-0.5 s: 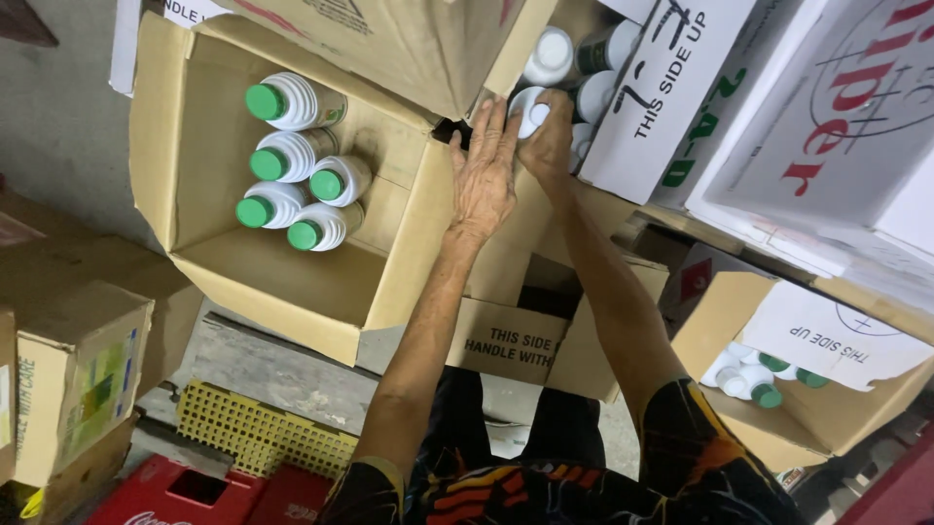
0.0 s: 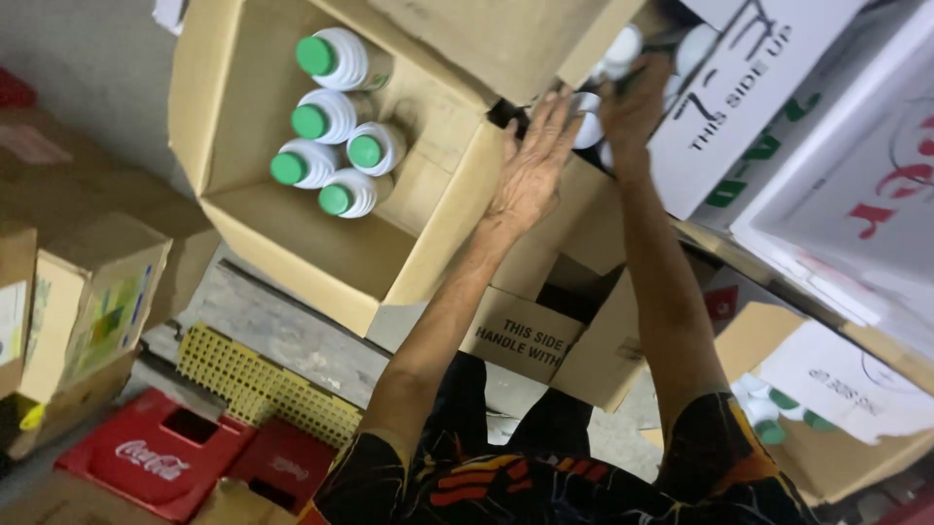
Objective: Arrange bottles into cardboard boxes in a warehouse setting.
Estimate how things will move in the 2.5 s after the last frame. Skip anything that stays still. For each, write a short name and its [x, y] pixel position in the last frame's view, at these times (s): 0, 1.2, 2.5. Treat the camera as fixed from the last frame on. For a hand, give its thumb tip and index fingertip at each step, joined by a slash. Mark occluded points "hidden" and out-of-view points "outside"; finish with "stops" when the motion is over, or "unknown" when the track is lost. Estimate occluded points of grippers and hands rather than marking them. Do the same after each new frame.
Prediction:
white bottle with yellow-green label: hidden [857, 253] [656, 483]
left hand: [540, 176]/[574, 114] [676, 199]/[707, 153] [574, 424]/[617, 435]
right hand: [602, 80]/[635, 62] outside outside/[748, 514]

